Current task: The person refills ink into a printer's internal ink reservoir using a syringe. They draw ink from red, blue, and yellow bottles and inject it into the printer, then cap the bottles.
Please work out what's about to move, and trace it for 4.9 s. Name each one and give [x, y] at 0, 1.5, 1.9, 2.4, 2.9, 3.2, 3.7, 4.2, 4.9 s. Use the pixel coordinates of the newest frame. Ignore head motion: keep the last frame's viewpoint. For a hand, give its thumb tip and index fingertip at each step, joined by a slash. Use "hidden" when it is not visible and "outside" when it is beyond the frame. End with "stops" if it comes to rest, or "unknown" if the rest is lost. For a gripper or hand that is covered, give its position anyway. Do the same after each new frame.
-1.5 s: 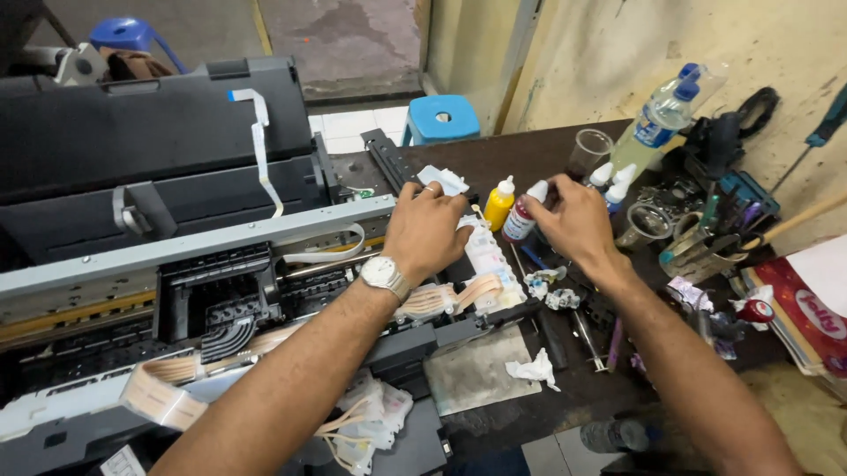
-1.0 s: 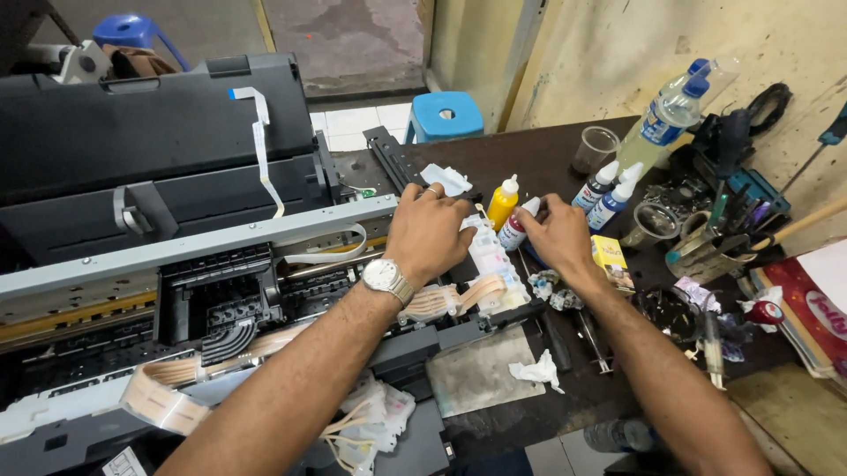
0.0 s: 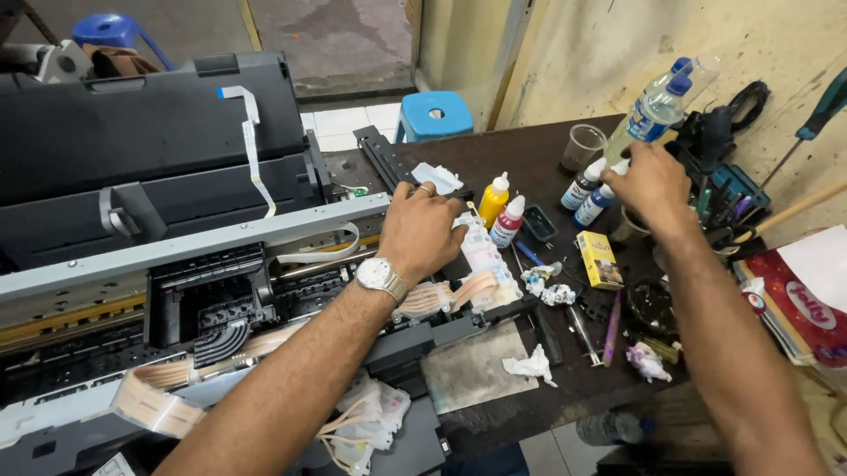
blue ink bottle: [594, 204] [466, 220] [467, 218] [465, 222] [468, 218] [469, 220] [470, 218] [476, 204] [475, 221]
white nozzle cap of blue bottle: [617, 173] [478, 188] [475, 191] [475, 188] [477, 191] [480, 182] [483, 179] [579, 286] hidden
left hand: [462, 230]/[455, 220] [489, 243]/[453, 209] [487, 242]/[454, 212] [489, 243]/[453, 215] [491, 244]/[455, 216] [487, 241]/[458, 213] [492, 244]/[459, 213] [501, 234]/[462, 196] [495, 253]/[474, 211]
right hand: [602, 172]/[627, 159] [464, 201]/[495, 183] [485, 214]/[465, 162] [460, 214]/[465, 171] [491, 218]/[453, 191] [469, 197]/[473, 184] [473, 201]/[473, 174] [575, 304]/[578, 278] [528, 328]/[536, 303]

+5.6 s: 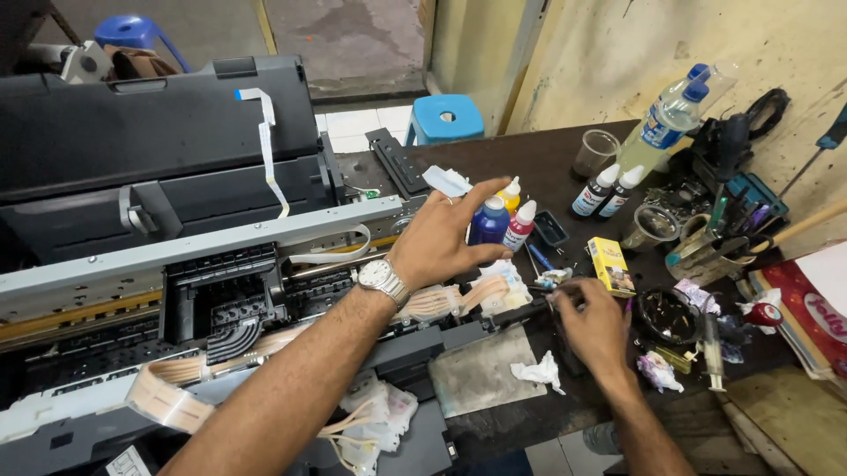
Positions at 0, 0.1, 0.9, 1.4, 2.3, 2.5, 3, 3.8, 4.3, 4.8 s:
blue ink bottle: [488, 223] [492, 223] [483, 239] [479, 245] [476, 250] [464, 260] stops
metal tweezers: [562, 291] [570, 274] [555, 229] [552, 226] [562, 364] [608, 287] [557, 221] [514, 217] [503, 247] [502, 268]
crumpled white tissue: [537, 372] [537, 372] [537, 372] [537, 372] [533, 365] [573, 289] [529, 206] [491, 177] [491, 202] [497, 232]
left hand: [510, 262]/[507, 186] [516, 258]/[510, 166] [486, 274]/[485, 227] [476, 273]/[477, 226] [489, 272]/[472, 230] [515, 244]/[508, 201] [511, 224]/[515, 200] [490, 202]/[491, 194] [495, 220]/[494, 215] [492, 241]/[493, 236]
right hand: [555, 300]/[559, 293] [574, 280]/[579, 274] [571, 227]/[576, 219] [565, 227]/[572, 220] [544, 373]/[549, 357] [584, 302]/[587, 285] [534, 223]/[535, 215] [518, 240]/[527, 221] [506, 270]/[516, 253] [502, 297]/[513, 281]

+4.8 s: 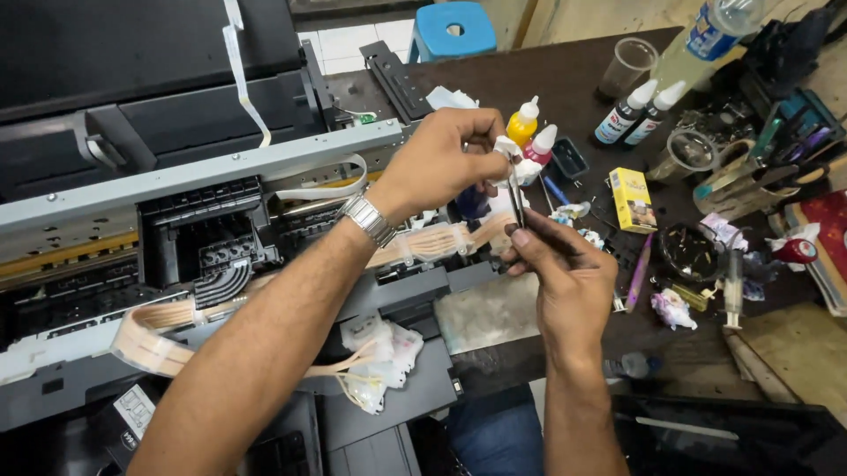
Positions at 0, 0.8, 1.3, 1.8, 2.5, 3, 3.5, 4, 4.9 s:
blue ink bottle: [471, 202] [471, 202] [471, 202] [471, 202] [471, 202] [485, 183] [495, 168] [488, 168] [477, 175]
metal tweezers: [516, 201] [537, 215] [548, 226] [560, 217] [641, 254] [635, 225] [609, 153] [570, 130] [549, 136]
crumpled white tissue: [513, 159] [539, 164] [537, 194] [551, 189] [561, 260] hidden hidden hidden hidden
left hand: [506, 169]/[508, 163] [523, 173]/[535, 163] [530, 199]/[547, 179] [544, 186]/[556, 168] [542, 254]/[569, 257] [519, 178]/[508, 171] [492, 182]/[479, 146] [500, 183]/[491, 155] [500, 182]/[487, 154]
right hand: [515, 233]/[528, 215] [544, 243]/[550, 224] [557, 240]/[566, 226] [568, 228]/[576, 218] [651, 248]/[642, 257] [643, 227]/[648, 226] [605, 148]/[590, 138] [549, 130]/[541, 118] [539, 135]/[542, 126]

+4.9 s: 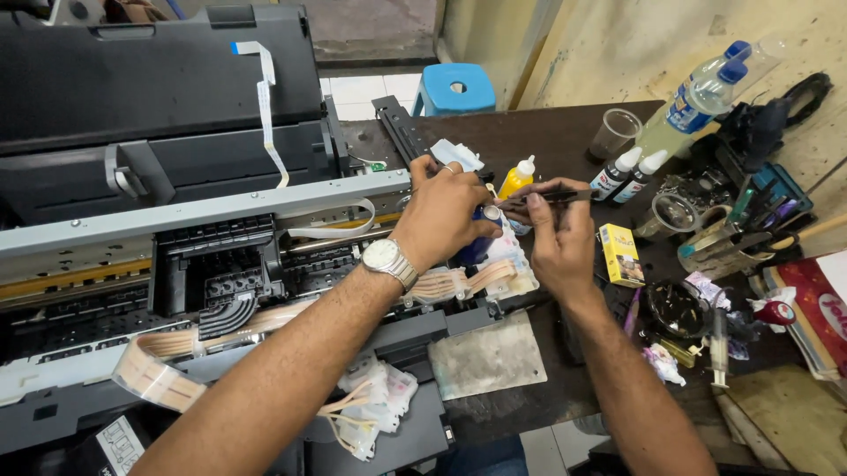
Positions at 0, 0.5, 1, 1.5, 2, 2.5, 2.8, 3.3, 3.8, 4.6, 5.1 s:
metal tweezers: [545, 197] [543, 196] [545, 199] [550, 206] [551, 206] [551, 211] [549, 209] [536, 207] [528, 214] [519, 221] [522, 224]
right hand: [536, 196]/[538, 187] [527, 196]/[532, 187] [530, 197]/[533, 189] [536, 203]/[541, 197] [532, 201]/[535, 196] [534, 203]/[541, 200] [530, 203]/[537, 200] [529, 203]/[532, 201] [518, 221]/[521, 205] [513, 221]/[508, 208] [514, 227]/[508, 213]

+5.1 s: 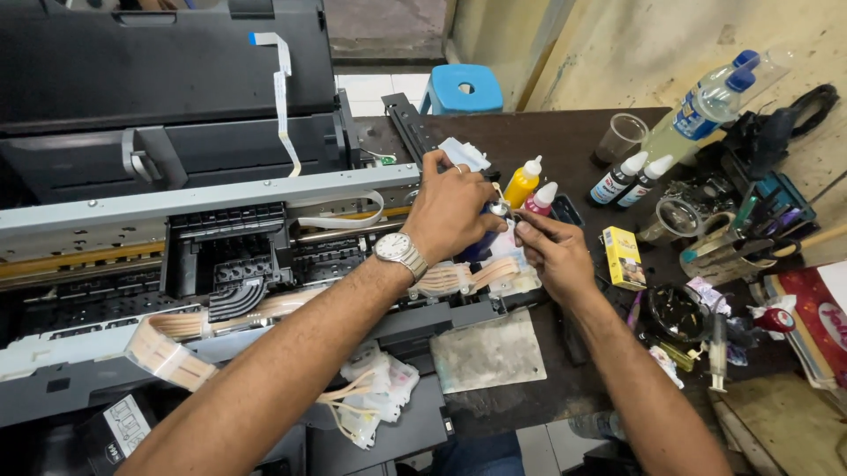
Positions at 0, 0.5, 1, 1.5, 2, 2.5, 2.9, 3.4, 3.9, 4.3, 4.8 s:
metal tweezers: [528, 222] [527, 202] [522, 195] [516, 195] [512, 173] [618, 211] [743, 284] [743, 285] [545, 199] [516, 184] [506, 186]
right hand: [520, 225]/[514, 211] [532, 209]/[525, 196] [508, 213]/[505, 202] [505, 214]/[509, 197] [503, 195]/[507, 206] [602, 210]/[608, 210] [723, 292]/[760, 290] [715, 285]/[751, 285] [508, 216]/[512, 204] [500, 215]/[500, 205] [501, 214]/[499, 212]

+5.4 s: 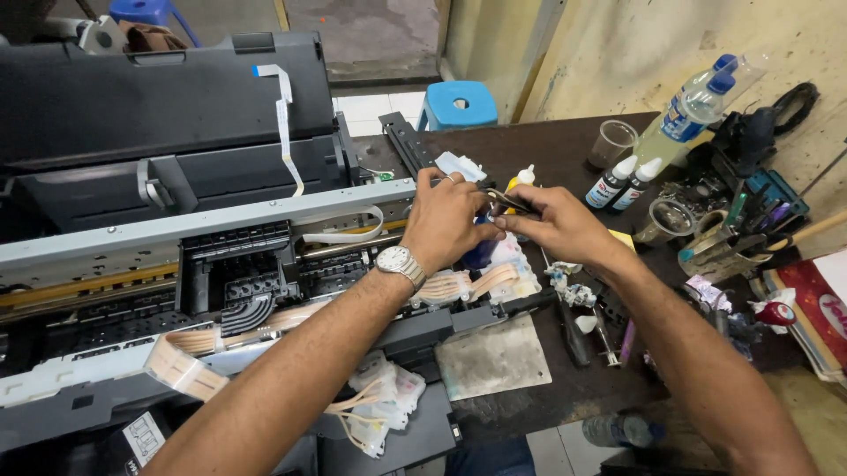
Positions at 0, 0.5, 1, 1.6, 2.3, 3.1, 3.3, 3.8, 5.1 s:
white nozzle cap of blue bottle: [586, 324] [586, 324] [586, 324] [586, 324] [586, 324] [586, 324] [586, 324] [586, 324] [499, 208]
metal tweezers: [508, 201] [501, 201] [514, 205] [513, 213] [574, 220] [551, 340] [550, 357] stops
left hand: [503, 235]/[482, 216] [502, 231]/[481, 218] [502, 236]/[483, 214] [502, 238]/[481, 212] [501, 239]/[483, 211] [502, 242]/[483, 212] [503, 246]/[479, 219] [499, 250]/[479, 213] [493, 253]/[475, 219]
right hand: [501, 220]/[503, 216] [496, 222]/[499, 225] [495, 221]/[492, 217] [502, 222]/[501, 213] [551, 229]/[552, 217] [550, 362]/[564, 347] [581, 354]/[585, 354] [598, 336]/[592, 310] [507, 221]/[499, 195]

